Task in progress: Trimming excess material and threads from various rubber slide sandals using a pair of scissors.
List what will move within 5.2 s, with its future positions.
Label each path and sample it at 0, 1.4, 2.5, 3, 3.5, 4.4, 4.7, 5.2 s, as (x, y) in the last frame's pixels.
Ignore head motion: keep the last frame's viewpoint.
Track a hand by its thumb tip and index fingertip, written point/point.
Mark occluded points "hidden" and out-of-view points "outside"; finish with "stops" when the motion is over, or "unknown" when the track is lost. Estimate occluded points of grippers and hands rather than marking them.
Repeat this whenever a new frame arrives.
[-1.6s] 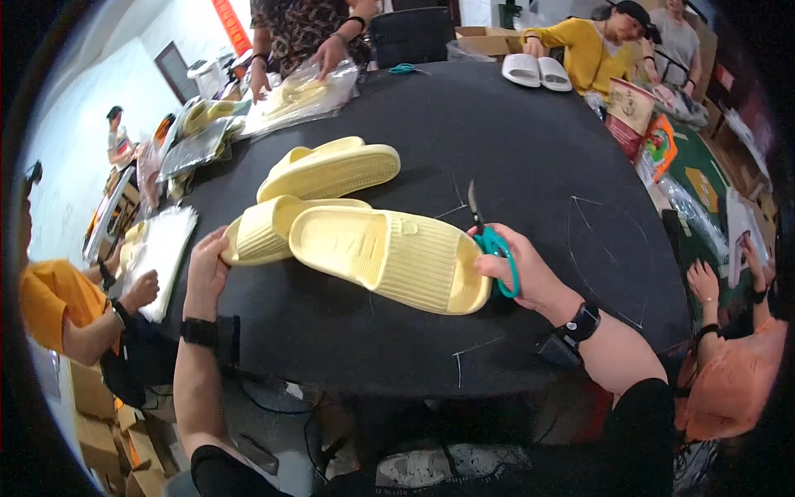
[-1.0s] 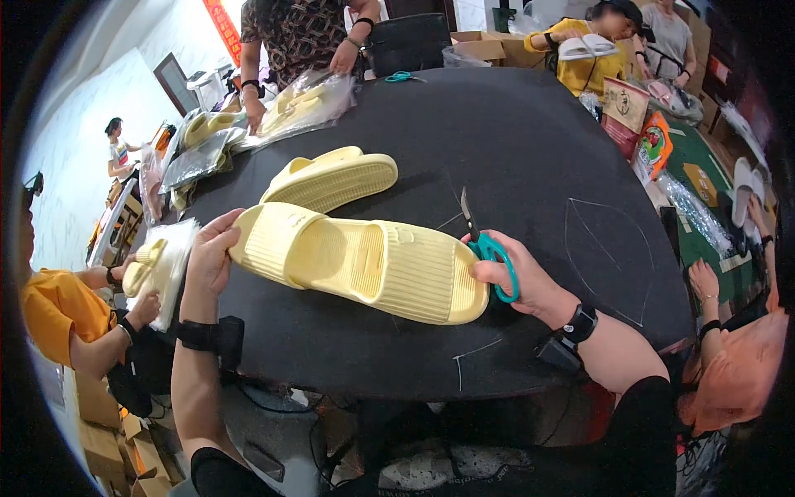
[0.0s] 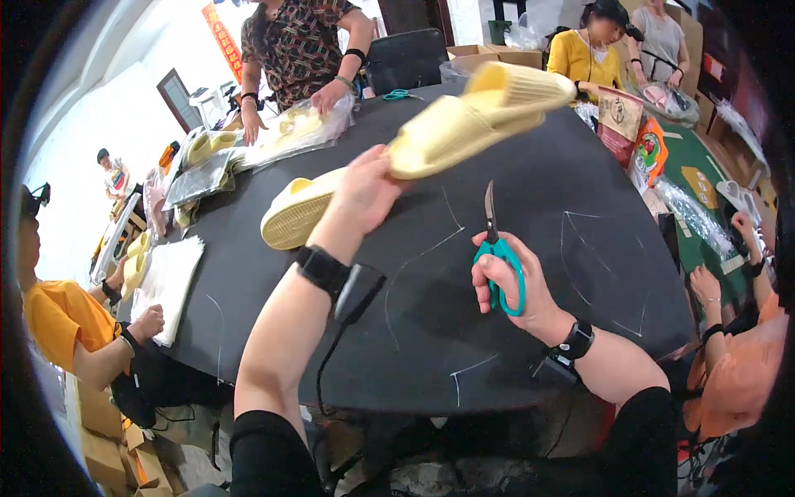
teal-handled scissors: (497, 252) (468, 281) (430, 330) (414, 309) (419, 316) (427, 300) (429, 288) (434, 281)
yellow slide sandal: (512, 97) (709, 261) stops
yellow slide sandal: (445, 137) (705, 284) stops
left hand: (392, 156)/(393, 141) (321, 267)/(320, 259) (351, 266)/(358, 274) (360, 287)/(365, 293) (363, 298)/(366, 300) (214, 399)/(218, 399) (230, 384)/(215, 357) (363, 259)/(359, 228)
right hand: (481, 257)/(476, 242) (457, 292)/(450, 281) (426, 333)/(410, 343) (405, 307)/(394, 325) (412, 321)/(403, 323) (418, 308)/(410, 305) (417, 297)/(411, 294) (425, 292)/(416, 281)

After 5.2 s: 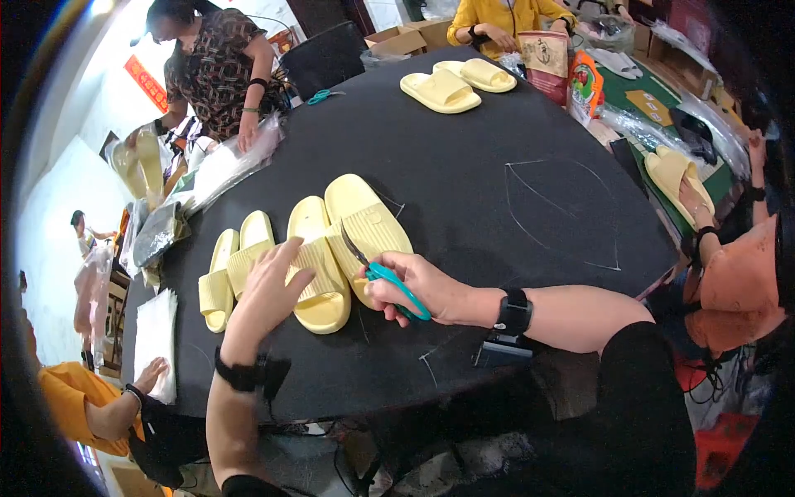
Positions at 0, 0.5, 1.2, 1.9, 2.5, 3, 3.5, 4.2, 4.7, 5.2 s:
teal-handled scissors: (378, 273) (388, 239) (408, 229) (406, 237) (395, 249) (409, 224) (402, 238) (391, 255) (375, 310) (375, 357)
yellow slide sandal: (369, 234) (338, 232) (324, 236) (336, 277) (341, 292) (283, 166) (480, 125) stops
yellow slide sandal: (318, 265) (305, 292) (288, 321) (244, 304) (263, 314) (236, 228) (424, 164) stops
left hand: (308, 271)/(297, 242) (319, 249)/(311, 241) (285, 280)/(281, 263) (249, 333)/(222, 291) (224, 316)/(232, 307) (205, 265)/(215, 254) (298, 159)/(312, 157) (258, 309)/(258, 306) (298, 335)/(308, 335) (282, 341)/(295, 335)
right hand: (369, 287)/(362, 278) (378, 255)/(376, 240) (384, 245)/(388, 226) (391, 260)/(386, 239) (385, 276)/(375, 253) (391, 224)/(390, 217) (387, 245)/(382, 233) (376, 265)/(373, 256) (366, 324)/(365, 327) (372, 368)/(370, 377)

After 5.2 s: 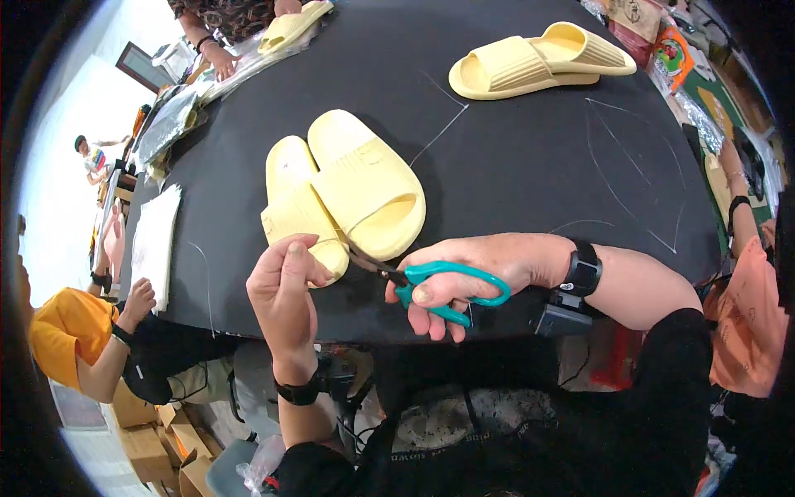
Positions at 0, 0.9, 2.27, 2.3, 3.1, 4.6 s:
teal-handled scissors: (414, 280) (415, 256) (423, 208) (424, 210) (430, 201) (446, 165)
yellow slide sandal: (366, 184) (366, 184) (366, 184) (366, 184) (366, 184) (362, 217)
yellow slide sandal: (296, 205) (296, 205) (296, 205) (296, 205) (298, 221) (258, 233)
left hand: (296, 243)/(313, 237) (300, 278)/(317, 271) (231, 319)/(222, 303) (235, 311)/(227, 294) (329, 199)/(322, 180) (238, 257)/(220, 225)
right hand: (412, 295)/(400, 303) (406, 266)/(418, 285) (415, 224)/(405, 222) (414, 226)/(404, 223) (419, 218)/(406, 206) (439, 195)/(427, 166)

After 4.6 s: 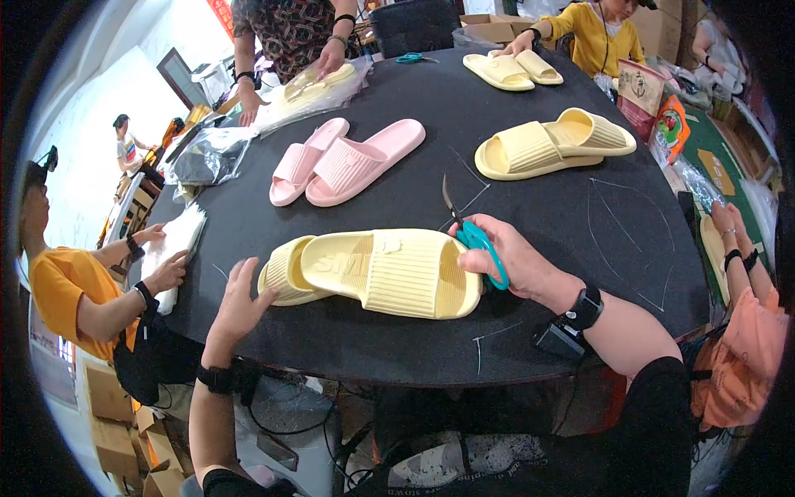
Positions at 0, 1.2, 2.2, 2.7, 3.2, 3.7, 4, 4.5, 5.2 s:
teal-handled scissors: (468, 235) (479, 220) (490, 217) (481, 223) (475, 228) (472, 230) (474, 228) (442, 279) (448, 275)
yellow slide sandal: (393, 272) (404, 258) (501, 102) stops
yellow slide sandal: (296, 271) (316, 252) (458, 104) stops
left hand: (266, 289)/(253, 256) (268, 246)/(284, 240) (386, 104)/(385, 101) (304, 198)/(313, 178) (304, 193)/(311, 175) (318, 197)/(317, 195) (403, 244)/(404, 242) (364, 231)/(370, 233) (379, 239)/(383, 241)
right hand: (460, 260)/(452, 235) (469, 243)/(461, 220) (476, 220)/(471, 214) (467, 229)/(463, 223) (462, 238)/(457, 230) (461, 239)/(454, 232) (462, 238)/(456, 232) (443, 306)/(424, 291) (447, 292)/(424, 288)

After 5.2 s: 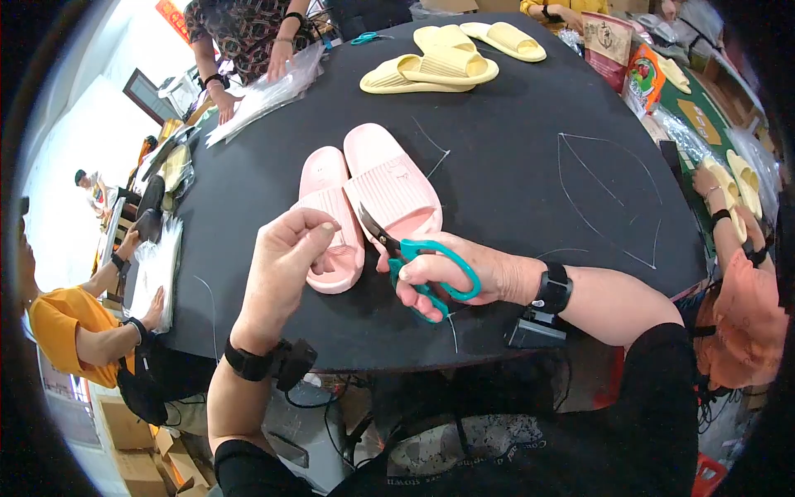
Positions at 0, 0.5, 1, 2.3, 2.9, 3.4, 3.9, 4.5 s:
teal-handled scissors: (406, 253) (407, 247) (408, 246) (417, 212) (420, 226) (436, 194) (441, 190) (458, 181)
pink slide sandal: (391, 186) (391, 186) (391, 186) (395, 199) (386, 181) (373, 186) (346, 171) (371, 178)
pink slide sandal: (328, 214) (328, 214) (328, 214) (328, 214) (328, 214) (320, 243) (337, 259) (350, 270)
left hand: (329, 226)/(335, 228) (302, 286)/(312, 283) (255, 363)/(261, 355) (262, 376)/(254, 349) (332, 233)/(327, 190) (341, 212)/(336, 191) (320, 209)/(320, 192) (353, 296)/(317, 216)
right hand: (404, 272)/(385, 270) (403, 266)/(392, 263) (404, 266)/(392, 261) (404, 226)/(400, 219) (407, 244)/(402, 226) (421, 208)/(421, 190) (412, 202)/(418, 192) (430, 191)/(438, 175)

